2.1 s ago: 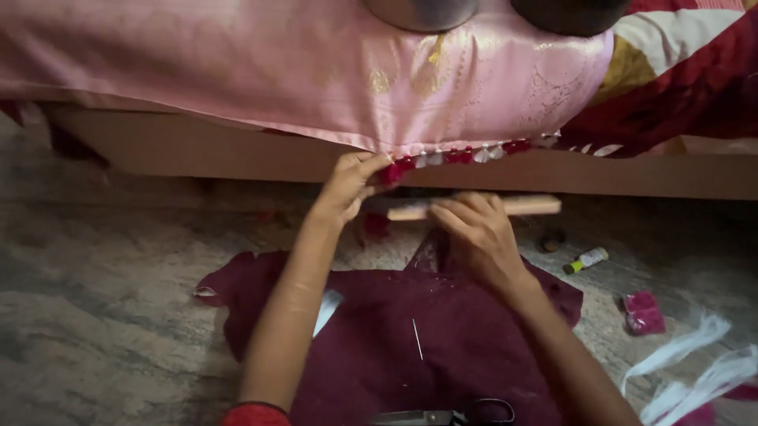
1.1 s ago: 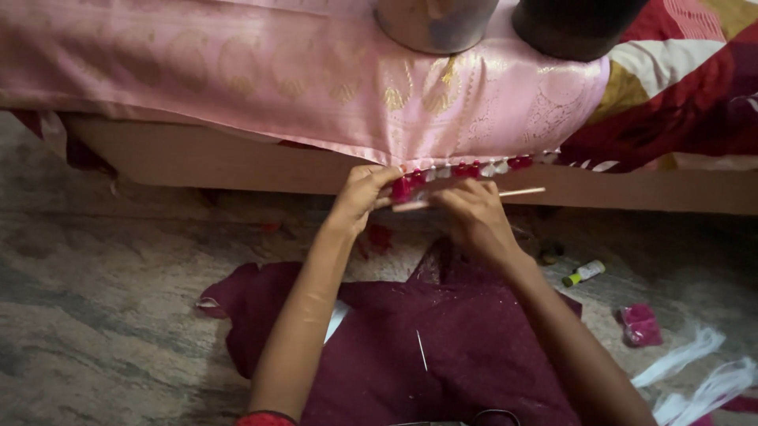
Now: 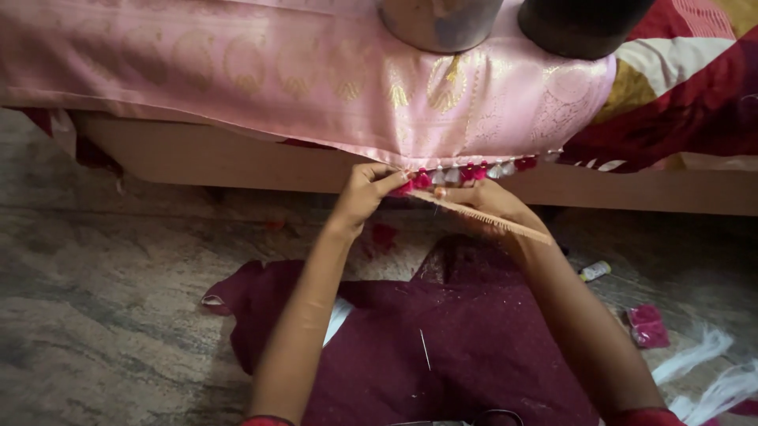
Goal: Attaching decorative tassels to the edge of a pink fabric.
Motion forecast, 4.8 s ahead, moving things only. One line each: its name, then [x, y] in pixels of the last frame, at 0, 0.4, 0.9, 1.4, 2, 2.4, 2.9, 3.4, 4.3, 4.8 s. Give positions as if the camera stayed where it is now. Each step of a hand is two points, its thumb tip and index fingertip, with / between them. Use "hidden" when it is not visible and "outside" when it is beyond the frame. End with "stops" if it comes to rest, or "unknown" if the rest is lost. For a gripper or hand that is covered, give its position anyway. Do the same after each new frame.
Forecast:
peach plastic comb: [481, 217] [485, 313] [511, 342] stops
black-handled scissors: [476, 421] [476, 421] [476, 421] [478, 425] [544, 253] [527, 204] [504, 203] [503, 205] [488, 402] outside
left hand: [405, 175]/[411, 176] [403, 169]/[410, 171] [415, 172]/[412, 174] [402, 160]/[410, 163] [409, 174]/[415, 172] [406, 184]/[417, 185] [412, 190]/[421, 192] [413, 187]/[421, 195] [347, 213]/[355, 214] [352, 199]/[347, 200]
right hand: [439, 193]/[433, 203] [445, 291]/[449, 288] [497, 407]/[485, 400] outside/[508, 425] [553, 297]/[557, 286] [546, 256]/[560, 230] [536, 240]/[550, 226] [532, 246]/[548, 227] outside outside

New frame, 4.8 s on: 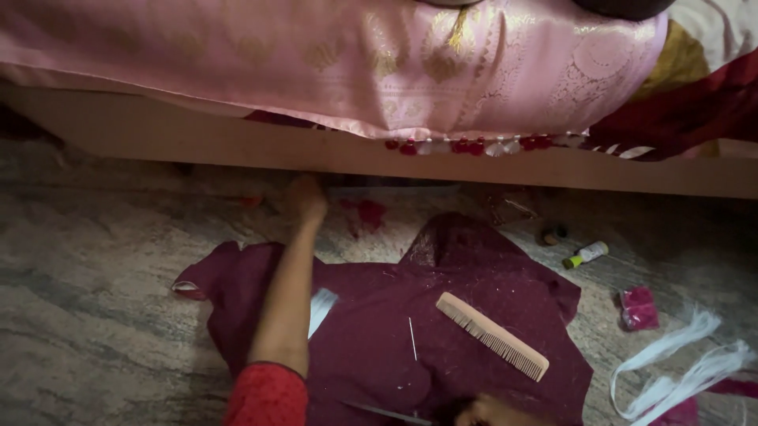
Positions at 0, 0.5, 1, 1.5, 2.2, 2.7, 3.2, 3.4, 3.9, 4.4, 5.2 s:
black-handled scissors: [432, 420] [432, 418] outside outside outside outside outside outside outside hidden hidden
left hand: [337, 176]/[332, 176] [354, 155]/[348, 165] [380, 153]/[387, 157] [394, 164]/[393, 160] [396, 148]/[410, 149] [407, 153]/[412, 152] [419, 159]/[419, 156] [422, 157]/[410, 150] [436, 158]/[429, 159] [382, 149]/[430, 152] [453, 158]/[437, 160]
right hand: outside [457, 412]/[460, 405] [426, 251]/[419, 246] [421, 169]/[423, 163] [511, 149]/[505, 153] [521, 146]/[521, 148] [447, 154]/[441, 156] [437, 162]/[433, 162] [541, 146]/[539, 152] [584, 145]/[584, 144] [473, 155]/[470, 150]

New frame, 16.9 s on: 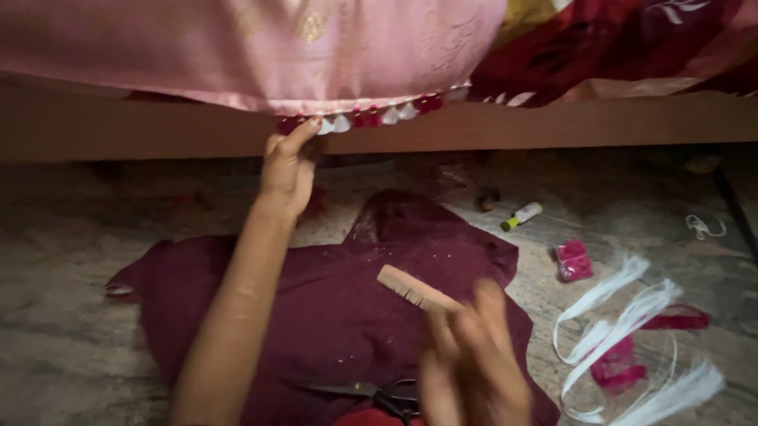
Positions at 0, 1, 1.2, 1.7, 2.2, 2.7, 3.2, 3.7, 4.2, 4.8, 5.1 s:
peach plastic comb: [426, 296] [426, 296] [426, 296] [426, 296] [426, 296] [426, 296] [577, 294] [519, 248] [478, 283] [348, 272] [348, 272]
long metal needle: hidden hidden [341, 293] [344, 309] [348, 323] stops
small folded white thread bundle: hidden [240, 294] [240, 294] [263, 289] [327, 277] [422, 264] [494, 254] [469, 277] [407, 267] [325, 228] [319, 211]
left hand: [313, 125]/[313, 126] [185, 329]/[178, 318] [208, 342]/[192, 331] [264, 312]/[262, 306] [320, 281]/[320, 269] [421, 261]/[428, 253] [486, 275]/[494, 269] [441, 293]/[449, 288] [377, 253]/[385, 246] [313, 204]/[325, 196] [304, 173]/[308, 157]

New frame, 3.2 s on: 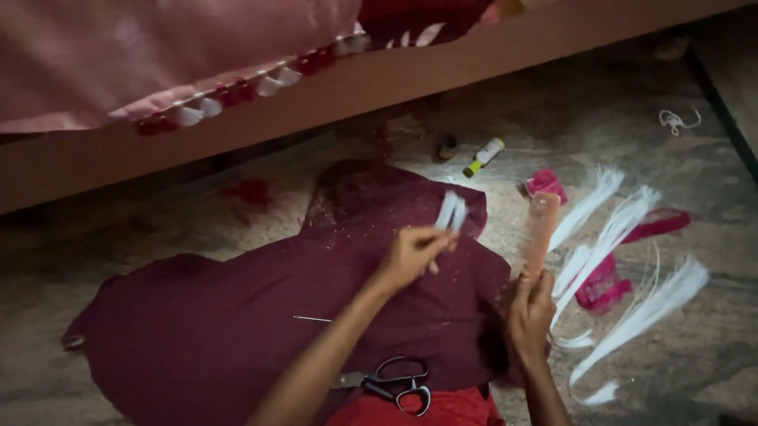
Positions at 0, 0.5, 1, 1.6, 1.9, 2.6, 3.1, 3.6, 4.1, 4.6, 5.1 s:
peach plastic comb: [539, 243] [472, 206] [438, 251] [188, 347] stops
small folded white thread bundle: [450, 217] [433, 243] [363, 251] [241, 245] [234, 226] [219, 186] [198, 182] [194, 180] [190, 181] [175, 181] hidden
left hand: [446, 240]/[454, 232] [407, 266]/[415, 259] [328, 244]/[336, 234] [223, 221]/[237, 208] [196, 192]/[197, 171] [149, 122]/[159, 123] [142, 121]/[148, 123] [146, 126]/[149, 129] [139, 122]/[145, 126] [146, 121]/[158, 123] [130, 104]/[154, 103]
right hand: [519, 276]/[514, 276] [494, 236]/[490, 229] [466, 259]/[461, 246] [232, 209]/[228, 193] [196, 172]/[195, 170] [210, 155]/[208, 149] [192, 143]/[185, 133] [184, 145]/[178, 132] [180, 143]/[174, 133] [163, 136]/[161, 131] [154, 126]/[144, 98]

